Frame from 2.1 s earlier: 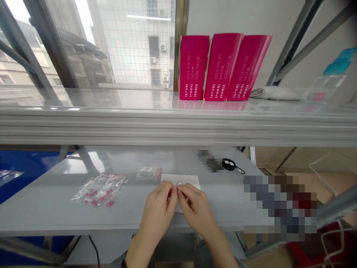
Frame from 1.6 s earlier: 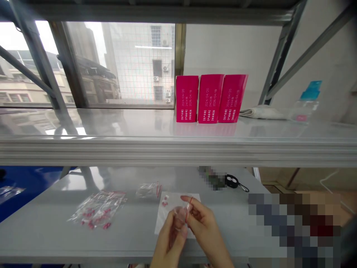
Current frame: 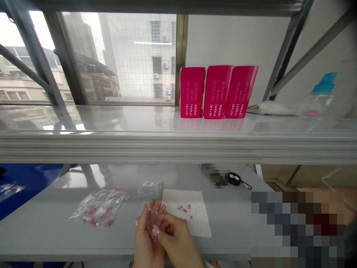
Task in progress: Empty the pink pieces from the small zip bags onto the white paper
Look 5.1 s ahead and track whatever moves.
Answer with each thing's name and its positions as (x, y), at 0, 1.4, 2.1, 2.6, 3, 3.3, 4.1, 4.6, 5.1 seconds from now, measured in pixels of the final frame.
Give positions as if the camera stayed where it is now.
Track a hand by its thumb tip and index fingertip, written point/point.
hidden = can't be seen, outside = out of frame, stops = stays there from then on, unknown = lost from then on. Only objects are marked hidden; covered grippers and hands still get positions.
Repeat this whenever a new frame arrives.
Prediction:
small clear zip bag: (153, 222) (175, 219) (136, 216) (129, 217) (130, 221) (133, 220) (138, 213) (143, 187) (150, 187)
handful of small pink pieces: (155, 230) (179, 229) (208, 200) (197, 200) (195, 201) (193, 203) (189, 206) stops
left hand: (151, 208)/(155, 202) (170, 206)/(165, 199) (127, 208)/(131, 198) (126, 208)/(128, 200) (125, 208)/(128, 202) (130, 207)/(132, 203) (137, 207)/(136, 204) (145, 184)/(139, 178) (127, 194)/(124, 189)
right hand: (157, 234)/(151, 228) (179, 212)/(174, 209) (209, 192)/(208, 188) (197, 183)/(195, 186) (184, 190)/(183, 195) (185, 193)/(183, 198) (188, 188)/(184, 193) (196, 181)/(192, 189) (211, 185)/(207, 190)

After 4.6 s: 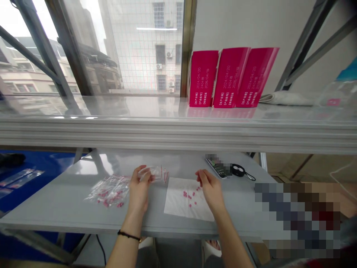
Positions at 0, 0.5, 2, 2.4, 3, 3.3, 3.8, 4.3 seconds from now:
small clear zip bag: hidden hidden (138, 176) (161, 182) (182, 198) (186, 202) stops
handful of small pink pieces: hidden hidden hidden (152, 193) (172, 204) hidden hidden hidden
left hand: (152, 172)/(145, 167) (135, 181)/(132, 176) (132, 180)/(134, 179) (151, 182)/(153, 182) (173, 191)/(173, 187) (191, 206)/(192, 213) (191, 204)/(191, 211) (190, 204)/(194, 204)
right hand: (200, 171)/(196, 178) (216, 175)/(211, 179) unknown

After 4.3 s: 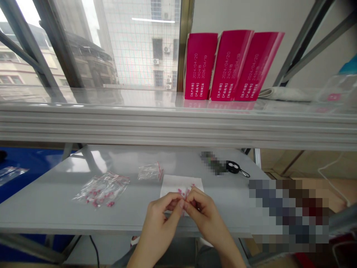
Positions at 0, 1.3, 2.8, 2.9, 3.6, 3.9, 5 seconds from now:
small clear zip bag: (181, 199) (179, 197) (168, 197) (167, 197) (154, 198) (156, 197) (161, 197)
handful of small pink pieces: hidden hidden (156, 193) (155, 194) (146, 197) (150, 199) (158, 199)
left hand: (185, 203)/(189, 203) (173, 201)/(173, 211) (167, 185)/(173, 181) (159, 182)/(167, 180) (138, 183)/(147, 181) (140, 184)/(149, 182) (149, 185)/(159, 181)
right hand: (183, 201)/(188, 213) (184, 197)/(186, 210) (173, 205)/(170, 187) (172, 206)/(169, 189) (160, 206)/(160, 193) (161, 206)/(160, 193) (164, 206)/(162, 191)

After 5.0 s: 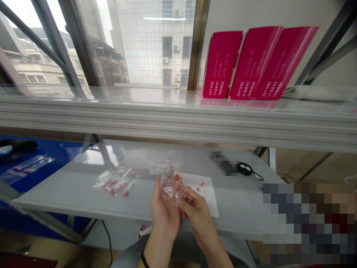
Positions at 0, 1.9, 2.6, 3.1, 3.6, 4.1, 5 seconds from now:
small clear zip bag: (172, 191) (167, 196) (199, 197) (165, 194) (143, 192) (140, 190) (157, 166)
handful of small pink pieces: (170, 194) (172, 201) (190, 219) (216, 196) (205, 184) (198, 191) (198, 191)
left hand: (162, 179)/(171, 176) (161, 183)/(164, 183) (179, 184)/(180, 183) (146, 181)/(150, 178) (140, 182)/(141, 180) (141, 182)/(144, 179) (163, 164)/(152, 155)
right hand: (176, 200)/(173, 186) (186, 191)/(181, 185) (190, 194)/(183, 191) (218, 180)/(213, 176) (210, 173)/(204, 172) (207, 173)/(198, 174) (211, 171)/(215, 184)

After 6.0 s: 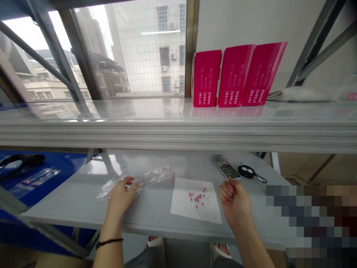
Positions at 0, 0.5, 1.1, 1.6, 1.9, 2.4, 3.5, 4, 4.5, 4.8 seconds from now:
small clear zip bag: hidden (131, 186) (135, 183) (174, 203) (178, 203) (184, 198) (183, 205) (187, 206) (190, 200) (191, 198)
left hand: (137, 182)/(134, 179) (136, 189)/(136, 186) (133, 178)/(132, 178) (171, 191)/(171, 196) (176, 193)/(176, 197) (174, 191)/(174, 183) (191, 200)/(188, 206) (186, 196)/(187, 208) stops
right hand: (228, 177)/(233, 191) (233, 179)/(239, 195) (223, 181)/(227, 192) (189, 200)/(189, 211) (189, 200)/(188, 206) (195, 195)/(195, 203) (186, 202)/(185, 209) (187, 200)/(189, 212) (190, 198)/(192, 211) (193, 197)/(196, 209)

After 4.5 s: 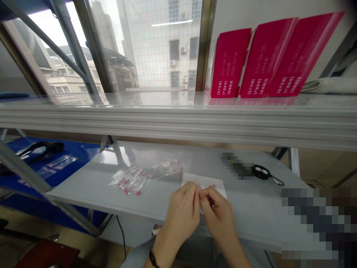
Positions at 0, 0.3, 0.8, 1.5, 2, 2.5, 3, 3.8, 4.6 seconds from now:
small clear zip bag: (200, 195) (200, 193) (195, 192) (194, 192) (204, 190) (183, 192) (181, 190) (177, 191) (177, 191)
left hand: (196, 192)/(200, 202) (195, 192)/(197, 201) (192, 190)/(193, 200) (192, 196)/(191, 206) (207, 202)/(209, 207) (178, 178)/(187, 181) (173, 177)/(177, 175) (164, 178)/(172, 176) (165, 179)/(173, 176)
right hand: (200, 193)/(201, 205) (203, 192)/(205, 205) (199, 198)/(193, 197) (195, 200)/(190, 206) (206, 188)/(205, 179) (185, 196)/(183, 185) (184, 195)/(180, 190) (182, 195)/(180, 186) (182, 196)/(179, 187)

